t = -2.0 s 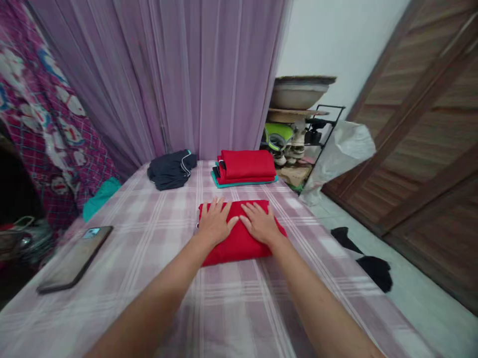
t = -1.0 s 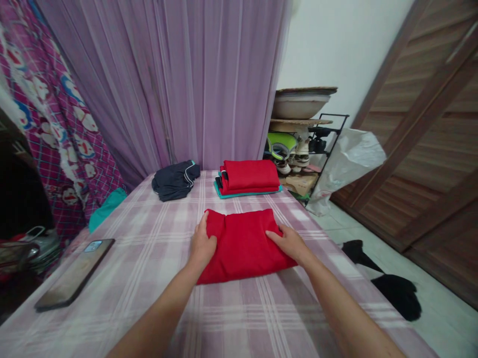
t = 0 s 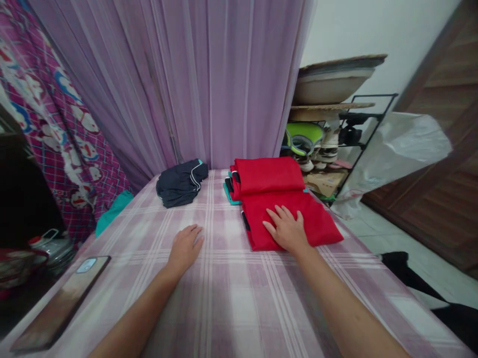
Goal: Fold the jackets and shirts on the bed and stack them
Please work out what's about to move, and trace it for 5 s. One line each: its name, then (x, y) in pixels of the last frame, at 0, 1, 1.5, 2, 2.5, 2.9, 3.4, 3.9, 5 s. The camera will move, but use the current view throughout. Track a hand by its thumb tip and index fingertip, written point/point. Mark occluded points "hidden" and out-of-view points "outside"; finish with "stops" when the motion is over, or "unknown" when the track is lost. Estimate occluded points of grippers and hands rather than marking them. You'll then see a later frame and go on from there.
folded red jacket: (288, 219) (283, 219) (283, 219) (284, 222) (286, 146) (267, 163) stops
navy jacket with turquoise panels: (181, 183) (181, 183) (181, 183) (181, 183) (181, 183) (181, 183) (181, 183) (179, 185) (225, 220)
left hand: (201, 237)/(203, 230) (181, 208)/(178, 200) (240, 221)/(237, 222) (261, 222)/(257, 218) (251, 152)/(247, 147) (244, 174)/(241, 172) (179, 204)/(176, 198) (173, 206)/(176, 207) (177, 266)/(182, 248)
right hand: (265, 221)/(266, 211) (290, 242)/(286, 236) (331, 220)/(332, 229) (318, 226)/(323, 231) (336, 149)/(340, 150) (298, 177)/(302, 174) (299, 240)/(293, 236) (298, 240)/(293, 239) (315, 254)/(312, 232)

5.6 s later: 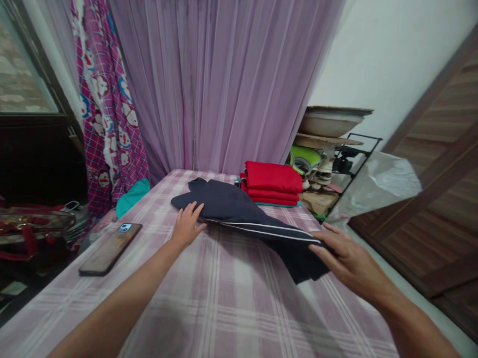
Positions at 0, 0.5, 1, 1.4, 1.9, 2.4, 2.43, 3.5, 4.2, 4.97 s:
navy jacket with turquoise panels: (243, 216) (263, 241) (245, 234) (239, 234) (242, 231) (243, 235) (243, 235) (237, 224) (237, 211) (235, 243)
left hand: (201, 224)/(203, 207) (157, 196)/(166, 190) (206, 197)/(206, 192) (191, 226)/(191, 224) (202, 149)/(202, 144) (198, 223)/(196, 225) (200, 223)/(198, 224) (219, 184)/(214, 172) (186, 215)/(189, 215) (161, 236)/(165, 233)
right hand: (310, 248)/(303, 241) (357, 254)/(339, 243) (313, 214)/(311, 210) (272, 263)/(266, 257) (307, 262)/(294, 260) (301, 266)/(292, 257) (301, 266)/(291, 258) (303, 246)/(300, 233) (273, 227)/(268, 226) (290, 263)/(286, 265)

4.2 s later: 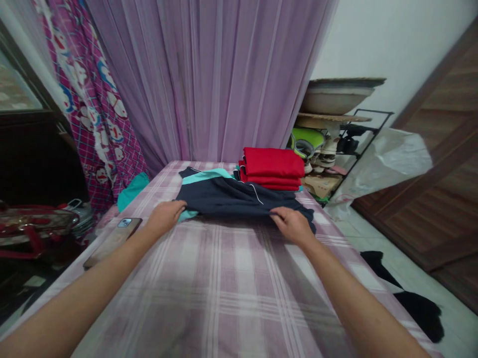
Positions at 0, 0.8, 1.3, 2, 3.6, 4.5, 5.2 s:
navy jacket with turquoise panels: (235, 201) (235, 232) (238, 236) (238, 236) (238, 232) (232, 241) (229, 238)
smartphone: (114, 241) (114, 241) (122, 234) (119, 230) (118, 243) (112, 246) (112, 246)
left hand: (183, 208)/(187, 207) (160, 230)/(164, 226) (132, 237)/(116, 232) (109, 226)/(124, 224) (131, 240)/(122, 235) (199, 209)/(196, 205) (202, 208)/(200, 210)
right hand: (272, 214)/(267, 214) (289, 249)/(286, 251) (292, 256)/(288, 253) (292, 256)/(288, 253) (302, 214)/(300, 210) (263, 202)/(262, 198) (259, 190)/(254, 172)

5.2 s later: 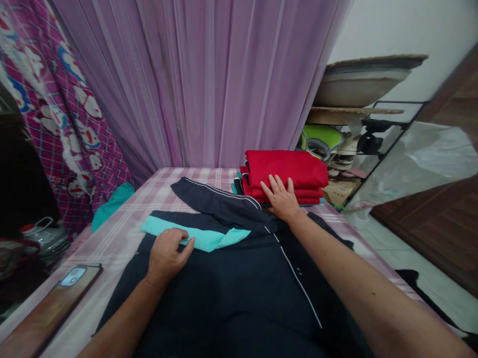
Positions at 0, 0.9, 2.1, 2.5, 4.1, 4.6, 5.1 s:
navy jacket with turquoise panels: (232, 283) (230, 282) (241, 271) (231, 269) (240, 269) (236, 261) (238, 270)
left hand: (193, 238)/(190, 239) (204, 251)/(205, 232) outside/(207, 309) outside (161, 342)/(178, 310) (162, 350)/(178, 318) outside/(171, 357)
right hand: (268, 204)/(261, 182) (261, 193)/(257, 176) (350, 297)/(351, 276) (327, 242)/(326, 227) (466, 342)/(471, 342) (308, 285)/(306, 280) outside/(393, 352)

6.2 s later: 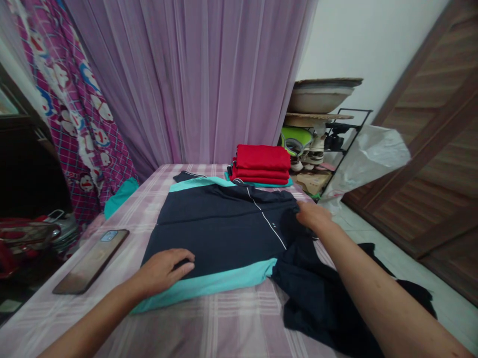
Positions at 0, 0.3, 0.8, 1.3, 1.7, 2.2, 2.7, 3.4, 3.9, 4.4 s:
navy jacket with turquoise panels: (232, 237) (230, 240) (227, 238) (230, 239) (232, 241) (234, 243) (242, 244) (223, 247) (224, 245) (227, 240)
left hand: (192, 265)/(196, 261) (197, 228)/(196, 219) (200, 232)/(196, 218) (165, 226)/(163, 221) (166, 225)/(163, 219) (168, 223)/(169, 220) (173, 222)/(168, 220) (158, 219)/(150, 215) (184, 216)/(181, 206) (187, 216)/(182, 206)
right hand: (296, 214)/(293, 206) (245, 203)/(242, 196) (243, 199)/(243, 194) (285, 213)/(286, 208) (300, 206)/(307, 206) (304, 203)/(312, 205) (305, 207)/(311, 209) (293, 210)/(299, 205) (252, 204)/(252, 196) (281, 211)/(277, 207)

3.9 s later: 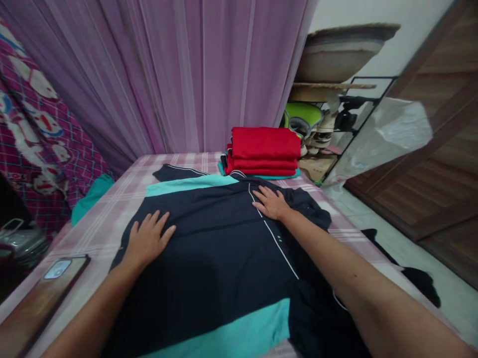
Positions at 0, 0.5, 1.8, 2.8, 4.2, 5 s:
navy jacket with turquoise panels: (220, 259) (223, 254) (225, 259) (221, 245) (221, 240) (220, 234)
left hand: (167, 227)/(164, 212) (171, 227)/(164, 212) (177, 271)/(179, 252) (151, 337)/(163, 308) (138, 277)/(140, 274) (135, 271)/(132, 270)
right hand: (253, 204)/(252, 193) (290, 213)/(283, 207) (410, 198)/(370, 196) (311, 224)/(306, 223) unknown

